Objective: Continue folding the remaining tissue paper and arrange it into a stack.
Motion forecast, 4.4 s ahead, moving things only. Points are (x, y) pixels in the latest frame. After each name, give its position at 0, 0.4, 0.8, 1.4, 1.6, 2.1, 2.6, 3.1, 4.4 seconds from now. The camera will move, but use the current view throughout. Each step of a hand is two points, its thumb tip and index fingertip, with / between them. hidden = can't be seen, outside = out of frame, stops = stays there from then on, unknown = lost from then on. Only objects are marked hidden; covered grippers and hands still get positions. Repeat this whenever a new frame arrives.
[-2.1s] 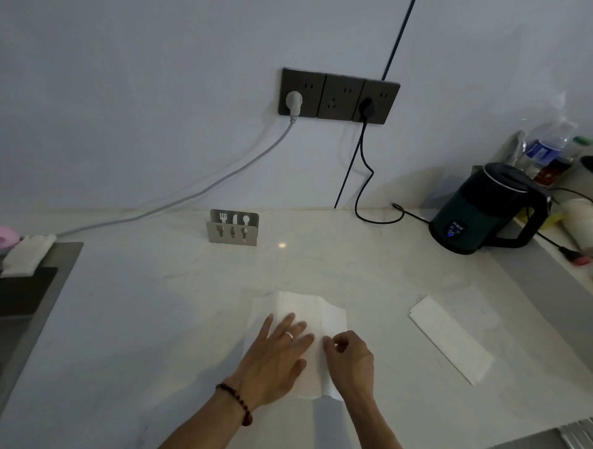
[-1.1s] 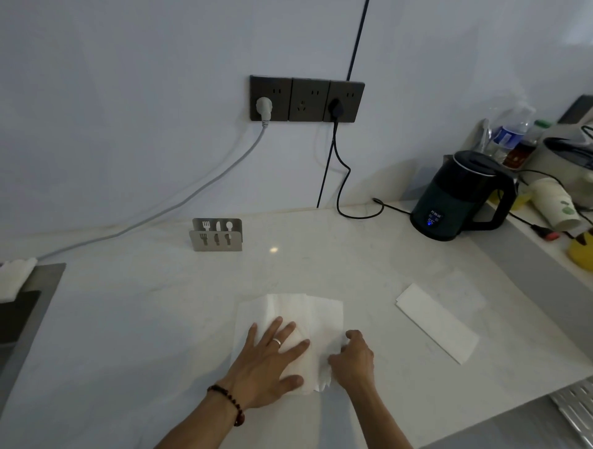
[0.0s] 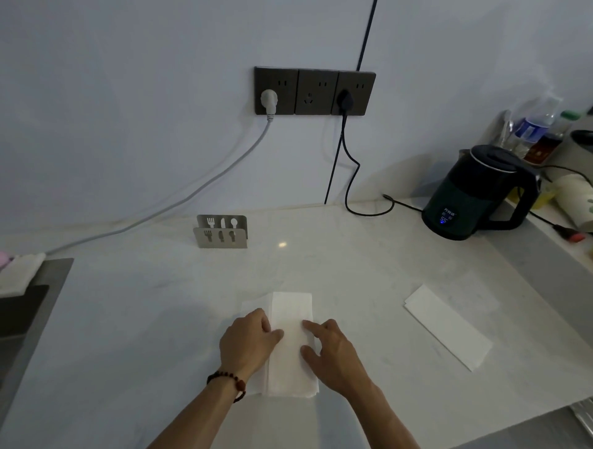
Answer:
white tissue sheet: (448, 327) (448, 327) (441, 320) (416, 323) (428, 321) (399, 314) (357, 310) (310, 339) (303, 342)
left hand: (281, 326)/(267, 329) (331, 330)/(328, 314) (400, 341)/(397, 320) (411, 322)/(406, 315) (409, 300)/(417, 311) (370, 298)/(376, 308) (333, 294)/(344, 290) (277, 331)/(272, 340) (279, 333)/(268, 342)
right hand: (303, 342)/(305, 316) (354, 332)/(355, 319) (449, 330)/(460, 310) (431, 317)/(428, 318) (426, 308)/(419, 312) (441, 323)/(436, 319) (368, 311)/(359, 306) (338, 328)/(336, 335) (312, 333)/(317, 310)

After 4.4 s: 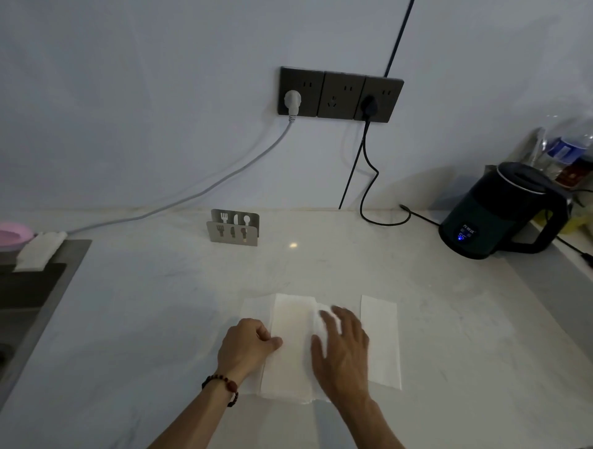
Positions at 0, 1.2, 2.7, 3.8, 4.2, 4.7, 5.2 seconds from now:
white tissue sheet: (381, 341) (381, 341) (376, 312) (349, 321) (284, 318) (276, 339) (283, 345)
left hand: (281, 335)/(269, 342) (283, 332)/(287, 320) (378, 305)/(394, 328) (341, 304)/(350, 307) (255, 306)/(256, 318) (247, 322)/(249, 329) (275, 332)/(275, 313)
right hand: (314, 339)/(321, 316) (293, 366)/(296, 319) (388, 329)/(388, 318) (380, 313)/(372, 314) (326, 324)/(322, 338) (312, 343)/(311, 356) (328, 343)/(342, 337)

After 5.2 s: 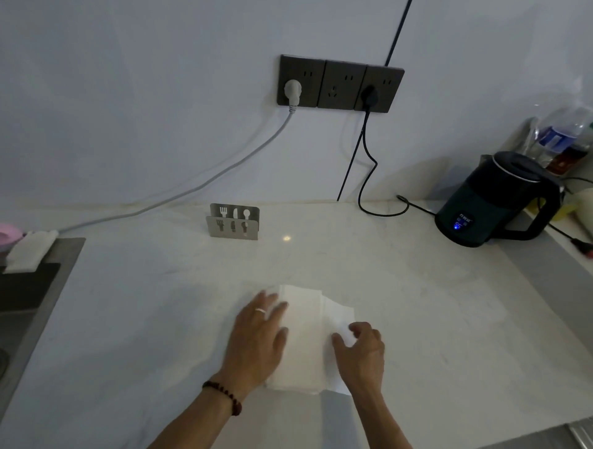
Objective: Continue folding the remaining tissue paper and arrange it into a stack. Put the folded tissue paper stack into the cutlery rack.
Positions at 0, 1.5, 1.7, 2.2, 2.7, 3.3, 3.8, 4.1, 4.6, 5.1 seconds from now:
stack of folded white tissues: (298, 343) (297, 341) (296, 340) (295, 339) (299, 339) (293, 340) (298, 336) (305, 335) (304, 267) (274, 241)
left hand: (283, 325)/(281, 307) (268, 314)/(263, 318) (260, 333)/(241, 330) (271, 313)/(263, 321) (288, 327)/(267, 309) (289, 337)/(273, 326) (294, 333)/(271, 309) (289, 308)/(283, 287) (285, 270)/(275, 262) (253, 255)/(247, 247)
right hand: (335, 334)/(348, 327) (306, 345)/(310, 317) (295, 349)/(304, 314) (293, 349)/(302, 313) (329, 330)/(327, 316) (287, 340)/(307, 330) (290, 342)/(295, 324) (298, 334)/(287, 303) (358, 260)/(318, 263) (287, 258)/(291, 232)

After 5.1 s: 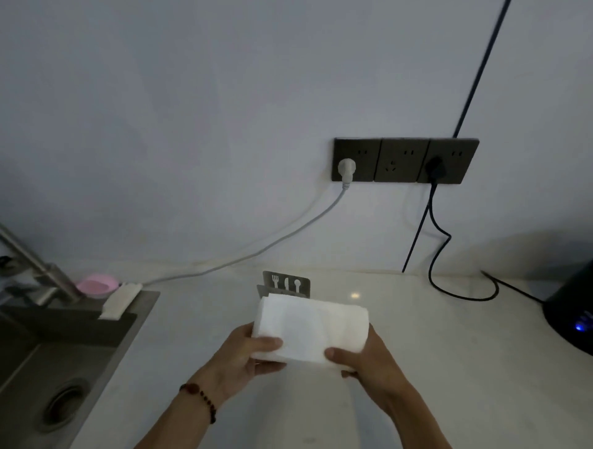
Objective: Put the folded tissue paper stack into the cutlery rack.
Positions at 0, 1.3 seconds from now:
stack of folded white tissues: (311, 331) (281, 271)
left hand: (286, 348)/(287, 329) (252, 288)/(259, 273)
right hand: (324, 355)/(336, 318) (308, 290)/(302, 269)

